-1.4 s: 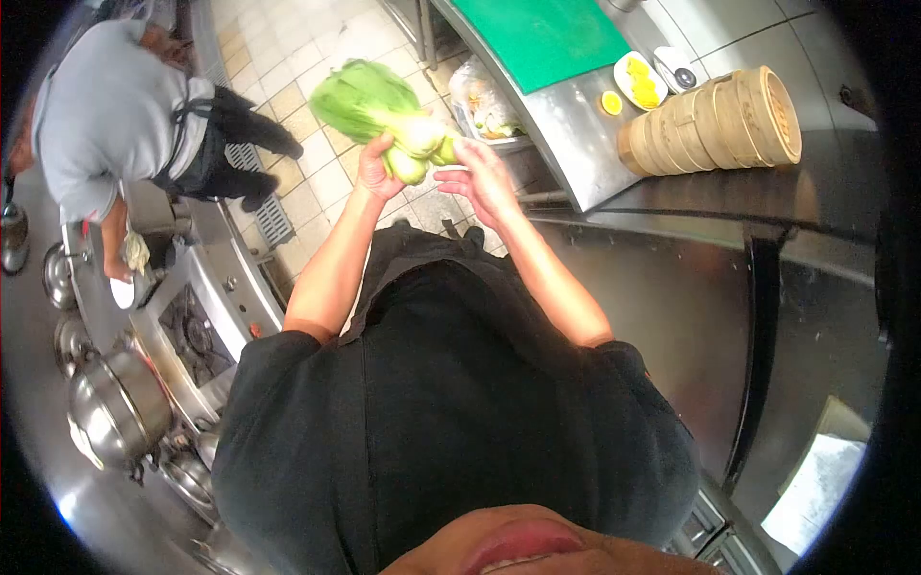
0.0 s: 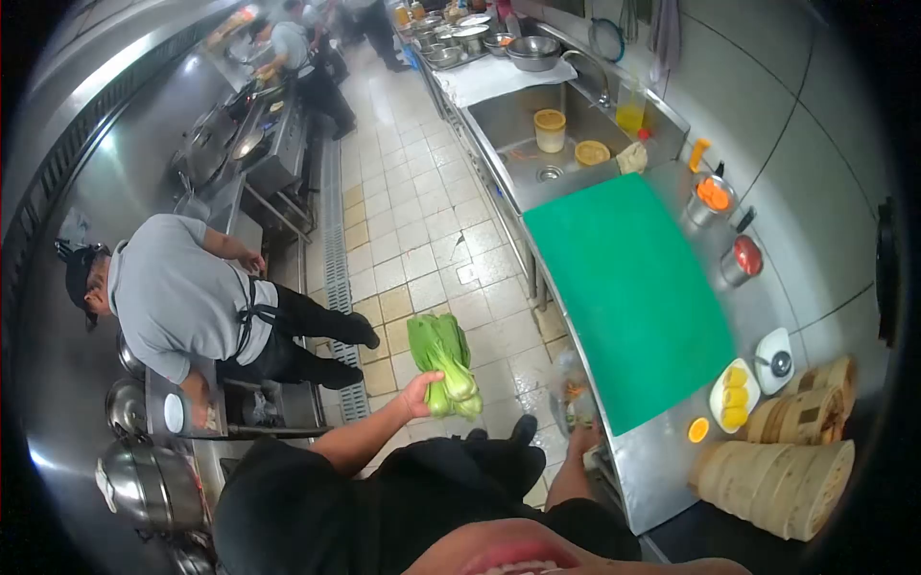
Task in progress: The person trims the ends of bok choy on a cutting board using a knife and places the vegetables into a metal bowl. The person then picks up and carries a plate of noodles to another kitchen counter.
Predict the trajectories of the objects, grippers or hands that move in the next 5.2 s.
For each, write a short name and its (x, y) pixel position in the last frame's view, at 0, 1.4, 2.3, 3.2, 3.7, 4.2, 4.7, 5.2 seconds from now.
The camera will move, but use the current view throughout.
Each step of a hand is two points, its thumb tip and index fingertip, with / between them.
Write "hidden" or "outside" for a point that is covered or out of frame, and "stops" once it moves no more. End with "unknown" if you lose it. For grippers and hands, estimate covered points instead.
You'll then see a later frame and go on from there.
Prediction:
yellow-handled knife: (698, 155) (698, 155) (698, 155) (698, 155) (703, 155) (738, 160) (787, 171) (738, 351)
head of bok choy: (460, 368) (661, 260) (663, 292) (668, 286) stops
head of bok choy: (446, 359) (624, 268) (636, 285) stops
head of bok choy: (429, 368) (599, 241) (615, 252) stops
loose bok choy leaf: hidden hidden (578, 204) (589, 238) stops
left hand: (441, 373)/(462, 372) (612, 259)/(613, 260) (595, 240)/(589, 212) (573, 223)/(572, 218) (574, 221)/(572, 215) (576, 223)/(574, 216) (577, 226)/(574, 220) (615, 274)/(620, 258)
right hand: (578, 420)/(593, 416) (647, 281)/(650, 281) (663, 244)/(675, 244) (688, 155)/(682, 157) (694, 148)/(703, 162) (706, 120)/(708, 129) (807, 168)/(808, 172) (753, 392)/(753, 397)

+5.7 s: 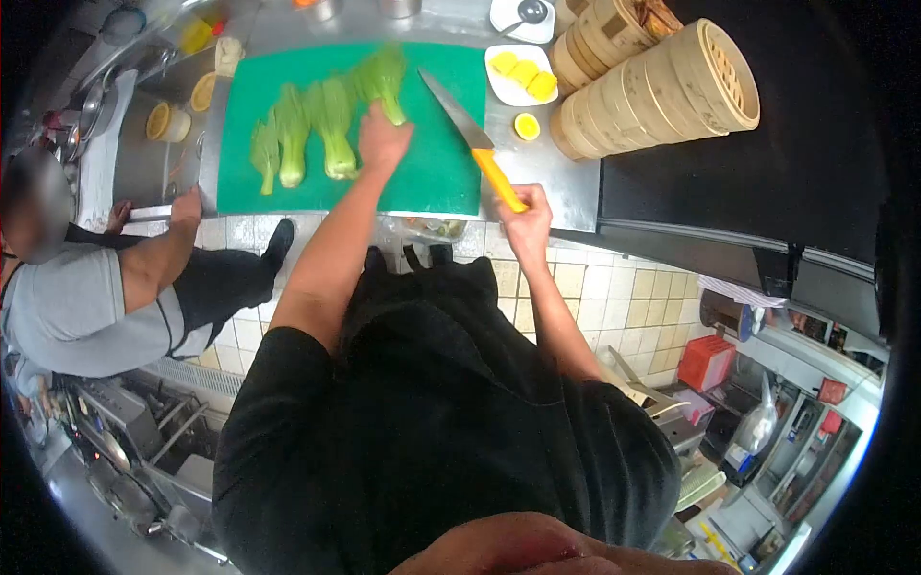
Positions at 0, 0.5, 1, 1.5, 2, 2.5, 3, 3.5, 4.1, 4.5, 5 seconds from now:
yellow-handled knife: (476, 142) (487, 157) (481, 172) (461, 185) (456, 188) (451, 186) (433, 160) (453, 203) (457, 198) (458, 198) (448, 190)
head of bok choy: (383, 82) (402, 121) (396, 124) stops
left hand: (412, 125)/(381, 102) (427, 170)/(406, 144) (423, 164)/(414, 145) (419, 163)/(413, 148) (420, 163)/(412, 147) (421, 162)/(414, 147) (411, 175)/(406, 155) (409, 185)/(408, 168) stops
right hand: (501, 201)/(514, 190) (496, 218)/(498, 218) (493, 207)/(495, 198) (487, 224)/(485, 185) (488, 230)/(480, 194) (480, 228)/(475, 191) (455, 186)/(450, 154) (489, 244)/(481, 212) (495, 237)/(483, 206) (497, 239)/(487, 208) (481, 229)/(471, 199)

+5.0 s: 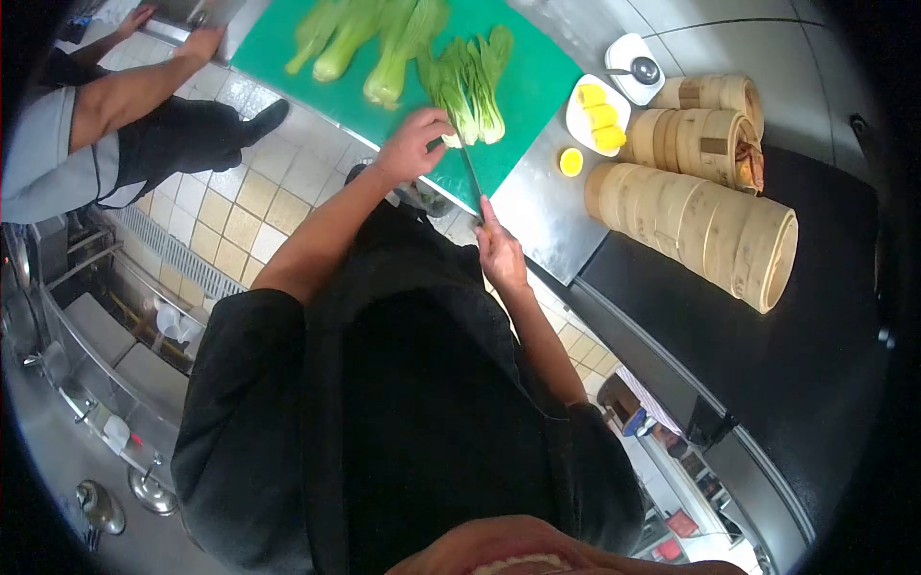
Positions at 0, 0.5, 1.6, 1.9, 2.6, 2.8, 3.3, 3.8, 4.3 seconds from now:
yellow-handled knife: (473, 178) (523, 184) (512, 174) (524, 178) (478, 198) (479, 175) (474, 175) (471, 162) (474, 150)
head of bok choy: (466, 88) (485, 82) (488, 79) (490, 83) (510, 89) stops
head of bok choy: (399, 49) (399, 49) (399, 49) (399, 49) (406, 32) (406, 45) (432, 59) stops
left hand: (442, 144)/(451, 131) (482, 141)/(498, 119) (491, 138)/(503, 123) (486, 148)/(495, 129) (438, 88)/(425, 62) (407, 81)/(390, 71) (437, 104)/(432, 86) (442, 107)/(441, 92) (450, 104)/(447, 91)
right hand: (479, 231)/(487, 198) (522, 226)/(536, 195) (510, 221)/(523, 190) (526, 207)/(538, 177) (482, 251)/(495, 219) (482, 219)/(495, 190) (471, 215)/(489, 184) (475, 217)/(490, 178) (477, 202)/(491, 162)

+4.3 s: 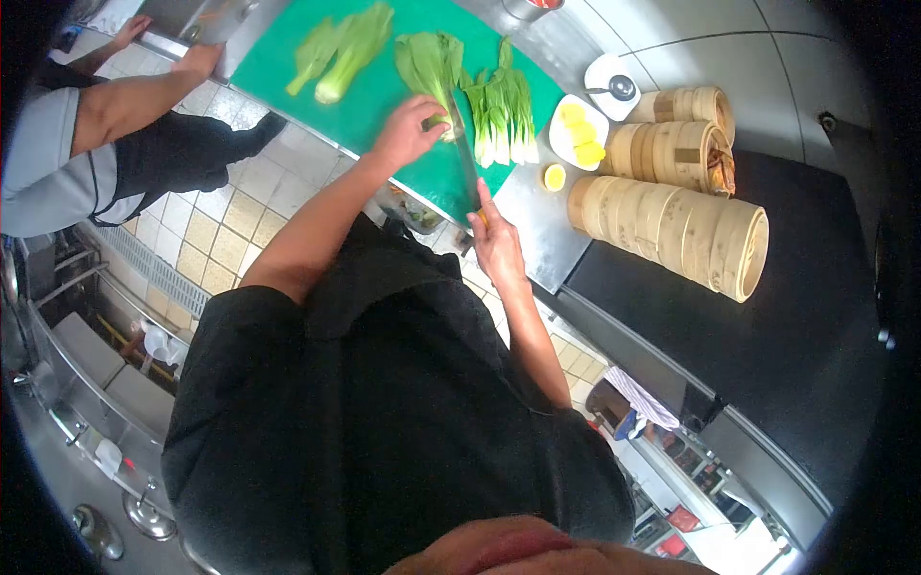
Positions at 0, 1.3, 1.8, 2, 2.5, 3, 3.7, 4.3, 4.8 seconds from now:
yellow-handled knife: (469, 170) (450, 179) (438, 165) (440, 160) (433, 182) (431, 172) (500, 210) (427, 211) (462, 179)
head of bok choy: (433, 82) (436, 88) (434, 87) (432, 87) (432, 87) (431, 85) (432, 81) (439, 82) (415, 96)
left hand: (446, 127)/(443, 114) (414, 143)/(427, 130) (413, 145)/(423, 132) (403, 144)/(409, 130) (407, 145)/(413, 125) (408, 145)/(413, 127) (458, 141)/(462, 112) (457, 77)/(465, 47) (413, 151)/(418, 129)
right hand: (473, 218)/(485, 180) (453, 228)/(466, 192) (440, 206)/(450, 170) (444, 194)/(456, 157) (441, 231)/(452, 194) (436, 223)/(447, 184) (494, 250)/(514, 220) (440, 252)/(445, 216) (460, 210)/(476, 178)

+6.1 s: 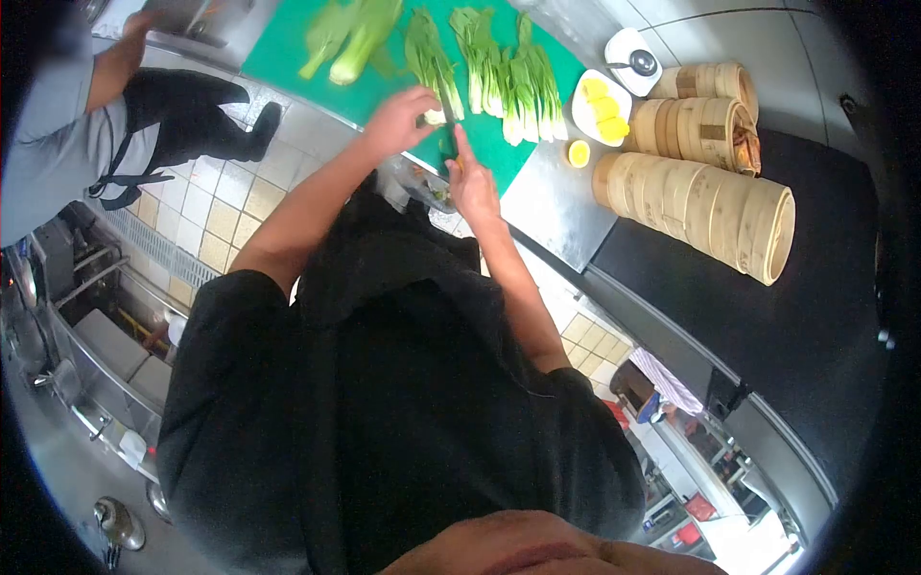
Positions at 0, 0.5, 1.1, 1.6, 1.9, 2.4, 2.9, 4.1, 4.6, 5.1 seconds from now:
yellow-handled knife: (450, 121) (453, 160) (446, 158) (461, 165) (469, 158) (463, 154) (465, 154) (441, 162) (450, 149) (451, 162)
head of bok choy: (437, 69) (441, 72) (439, 66) (455, 63) (457, 64) (456, 59) (453, 56) (469, 56) stops
head of bok choy: (366, 37) (366, 37) (366, 37) (366, 37) (366, 37) (366, 37) (366, 37) (369, 22) (392, 57) (404, 56)
left hand: (429, 125)/(437, 108) (425, 129)/(427, 111) (424, 124)/(428, 107) (436, 127)/(440, 108) (437, 128)/(439, 110) (440, 126)/(442, 109) (438, 124)/(442, 107) (359, 76)/(352, 52) (386, 94)/(377, 69) (404, 109)/(410, 91)
right hand: (452, 166)/(464, 127) (460, 209)/(472, 169) (451, 210)/(463, 170) (466, 211)/(480, 172) (474, 210)/(487, 169) (467, 208)/(476, 169) (470, 211)/(481, 169) (458, 212)/(466, 174) (453, 193)/(468, 159) (452, 203)/(460, 191)

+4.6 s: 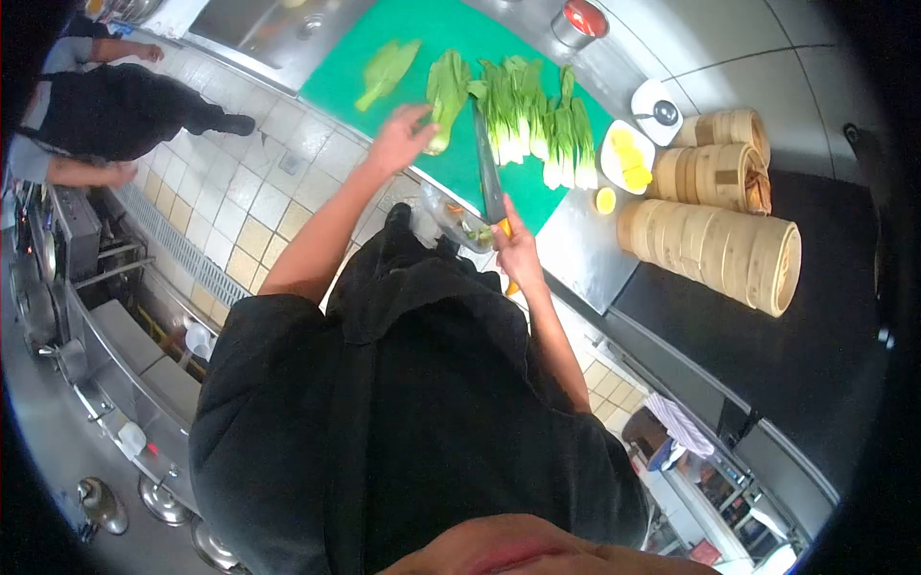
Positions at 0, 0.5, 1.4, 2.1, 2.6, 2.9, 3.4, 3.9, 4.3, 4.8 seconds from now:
yellow-handled knife: (492, 190) (492, 202) (485, 193) (479, 195) (478, 195) (474, 195) (461, 178) (497, 188) (497, 197) (432, 223)
head of bok choy: (445, 101) (456, 101) (461, 99) (461, 105) (457, 102) (456, 101) (451, 100) (456, 102) (437, 107) (423, 206)
left hand: (438, 134)/(431, 110) (453, 150)/(459, 134) (456, 145)/(453, 125) (446, 136)/(443, 126) (455, 136)/(443, 132) (454, 134)/(443, 130) (450, 135)/(442, 133) (450, 134)/(443, 123) (449, 150)/(476, 136) (428, 238)/(448, 212)
right hand: (492, 231)/(507, 201) (491, 240)/(498, 230) (486, 239)/(505, 200) (480, 237)/(496, 198) (477, 235)/(497, 198) (473, 235)/(493, 196) (459, 230)/(478, 189) (486, 227)/(514, 186) (481, 236)/(501, 214) (440, 259)/(454, 247)

